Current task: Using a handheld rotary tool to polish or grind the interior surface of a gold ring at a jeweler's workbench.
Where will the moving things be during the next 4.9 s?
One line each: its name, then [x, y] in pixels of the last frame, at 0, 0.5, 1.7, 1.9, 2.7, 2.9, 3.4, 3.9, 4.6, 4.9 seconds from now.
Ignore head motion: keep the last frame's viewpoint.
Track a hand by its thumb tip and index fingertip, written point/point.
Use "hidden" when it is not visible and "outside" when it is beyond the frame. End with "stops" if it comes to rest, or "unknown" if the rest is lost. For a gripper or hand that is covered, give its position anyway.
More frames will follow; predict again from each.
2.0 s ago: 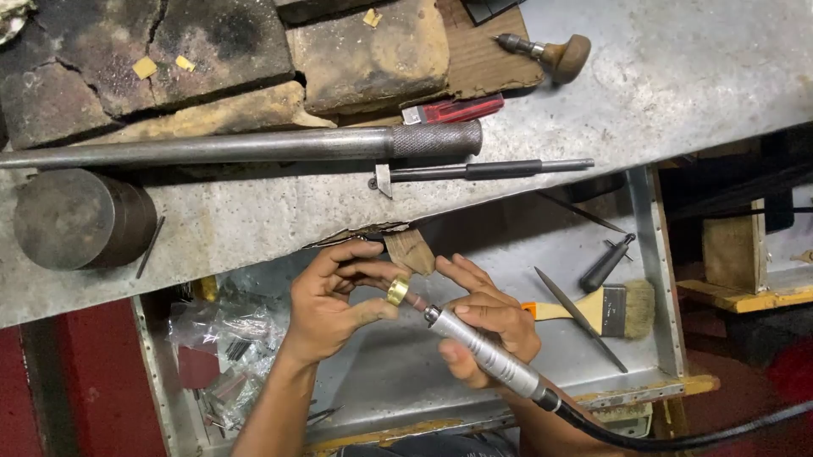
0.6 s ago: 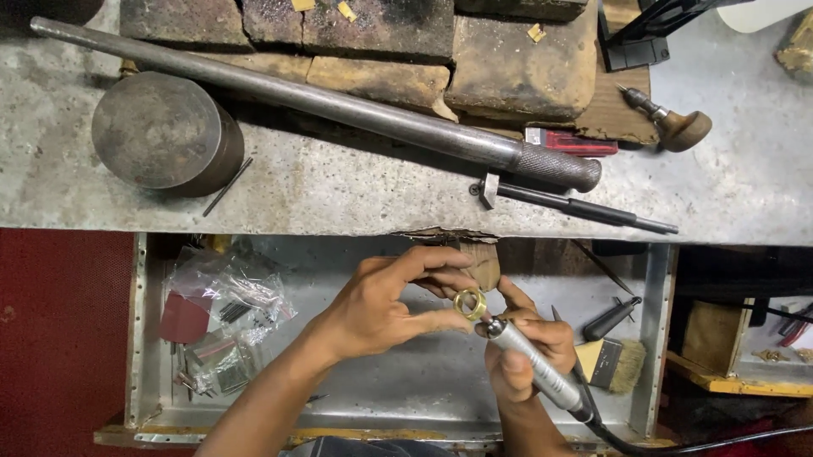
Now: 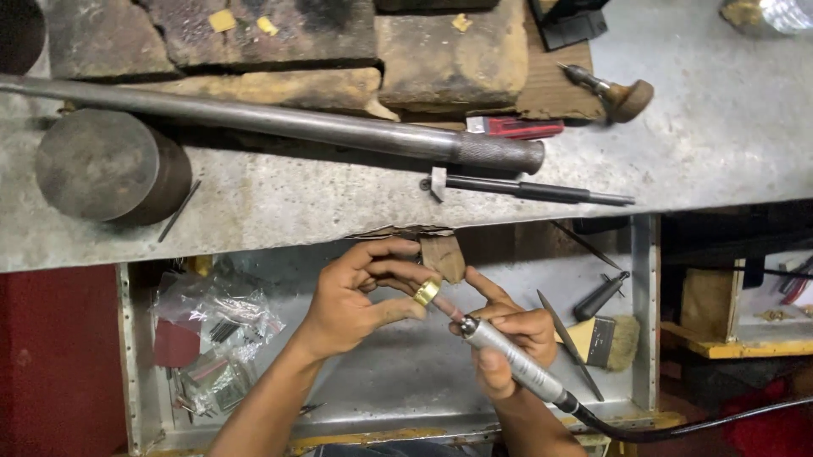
gold ring: [427, 292] [399, 290] [393, 289] stops
silver rotary tool handpiece: [513, 359] [482, 351] [479, 355] [476, 357] [474, 350] [473, 347] [488, 353] [486, 355] [479, 352] [464, 356]
left hand: [426, 315]/[415, 247] [400, 312]/[380, 252] [395, 312]/[373, 252] stops
right hand: [487, 350]/[499, 329] [444, 346]/[462, 319] [437, 351]/[455, 313] [435, 356]/[458, 318] [431, 354]/[448, 310] [431, 348]/[453, 311] [445, 349]/[457, 313] [443, 351]/[465, 315] [435, 354]/[457, 312] [422, 355]/[445, 316]

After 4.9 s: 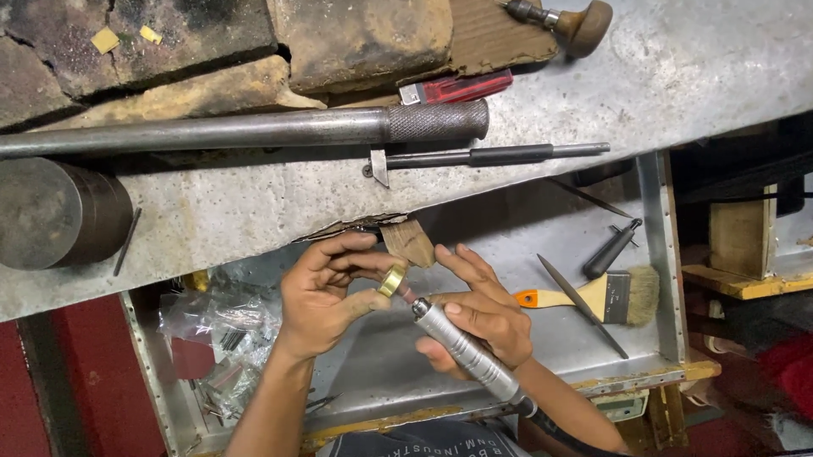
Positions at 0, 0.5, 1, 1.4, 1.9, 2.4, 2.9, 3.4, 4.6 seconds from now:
silver rotary tool handpiece: [467, 353] [474, 347] [484, 339] [492, 341] [487, 334] [498, 331] [496, 333] [502, 337] [496, 339]
left hand: [391, 304]/[370, 240] [390, 302]/[371, 239] [404, 311]/[378, 247] [405, 322]/[388, 250] [399, 320]/[372, 248] [402, 320]/[375, 250] [406, 320]/[377, 251] [405, 310]/[383, 246] [396, 305]/[384, 245]
right hand: [424, 352]/[448, 312] [431, 346]/[454, 308] [445, 331]/[460, 298] [466, 332]/[477, 303] [457, 332]/[467, 297] [466, 325]/[478, 299] [461, 325]/[463, 295] [468, 332]/[480, 305] [447, 340]/[459, 302]

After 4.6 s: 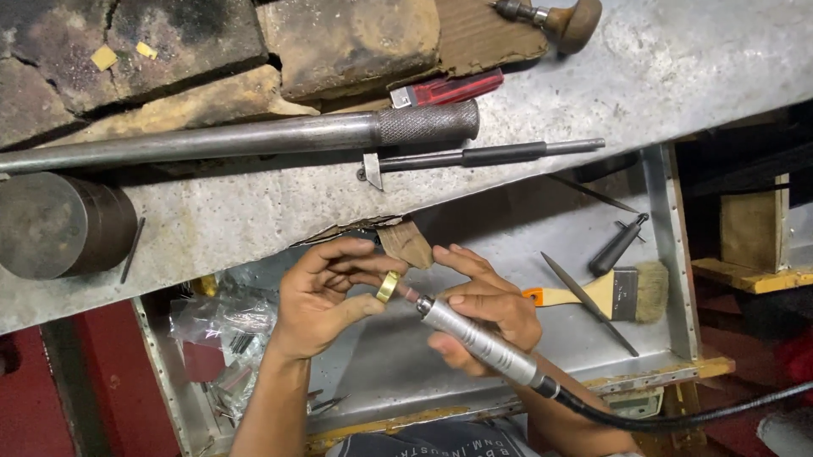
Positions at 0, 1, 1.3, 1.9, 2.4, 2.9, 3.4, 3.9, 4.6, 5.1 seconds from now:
silver rotary tool handpiece: [481, 343] [482, 349] [481, 354] [479, 355] [478, 359] [485, 354] [496, 350] [482, 351] [471, 362] [467, 357]
left hand: [383, 308]/[371, 248] [382, 313]/[372, 257] [380, 310]/[375, 258] [376, 304]/[378, 273] [386, 313]/[379, 281] [380, 303]/[384, 270] [380, 320]/[380, 270] stops
right hand: [433, 344]/[445, 305] [435, 350]/[456, 311] [436, 355]/[452, 317] [434, 358]/[455, 314] [436, 363]/[456, 324] [443, 359]/[458, 317] [457, 354]/[474, 315] [434, 365]/[446, 310] [431, 376]/[442, 323] [425, 361]/[444, 311]

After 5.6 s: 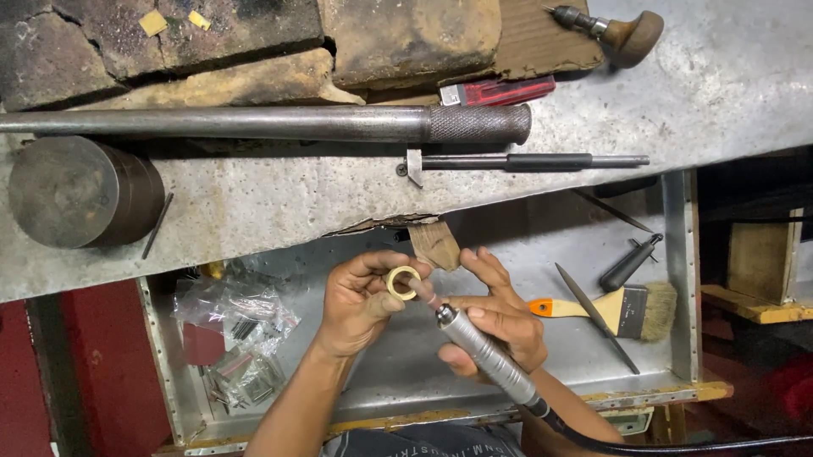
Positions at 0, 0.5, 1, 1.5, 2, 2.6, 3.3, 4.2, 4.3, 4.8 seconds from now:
right hand: [447, 360]/[470, 312] [446, 379]/[464, 324] [451, 349]/[476, 308] [441, 368]/[460, 317] [443, 371]/[464, 323] [455, 365]/[473, 320] [449, 365]/[471, 323] [456, 373]/[468, 320] stops

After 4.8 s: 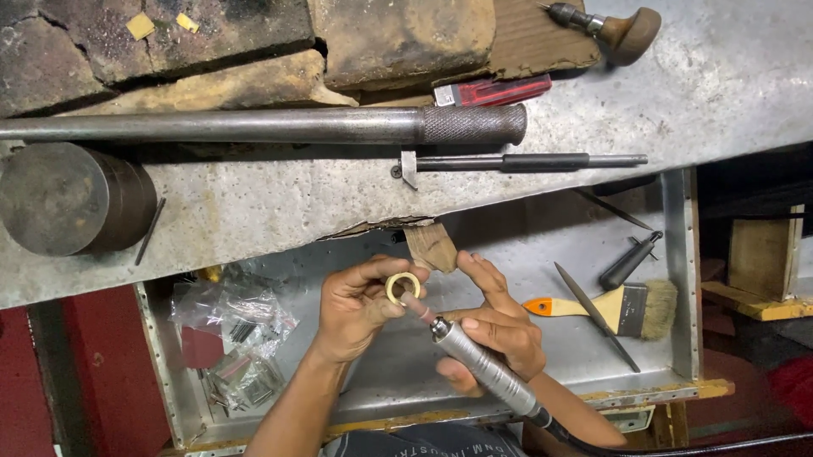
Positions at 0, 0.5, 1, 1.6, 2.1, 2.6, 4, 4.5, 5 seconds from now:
right hand: [450, 374]/[468, 327] [452, 365]/[467, 314] [452, 355]/[475, 318] [452, 377]/[467, 328] [447, 365]/[468, 323] [459, 369]/[467, 334] [452, 356]/[474, 318] [453, 360]/[468, 315] [446, 377]/[464, 331]

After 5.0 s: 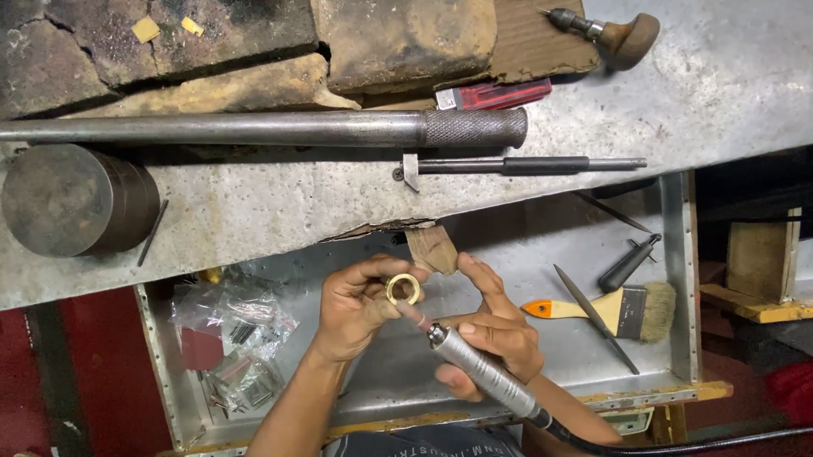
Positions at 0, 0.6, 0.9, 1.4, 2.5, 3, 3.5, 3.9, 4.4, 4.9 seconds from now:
right hand: [447, 379]/[465, 333] [452, 363]/[473, 319] [448, 375]/[465, 324] [459, 362]/[469, 325] [463, 365]/[475, 323] [463, 358]/[475, 322] [462, 364]/[468, 317] [459, 365]/[470, 324] [460, 376]/[466, 334] [458, 376]/[471, 332]

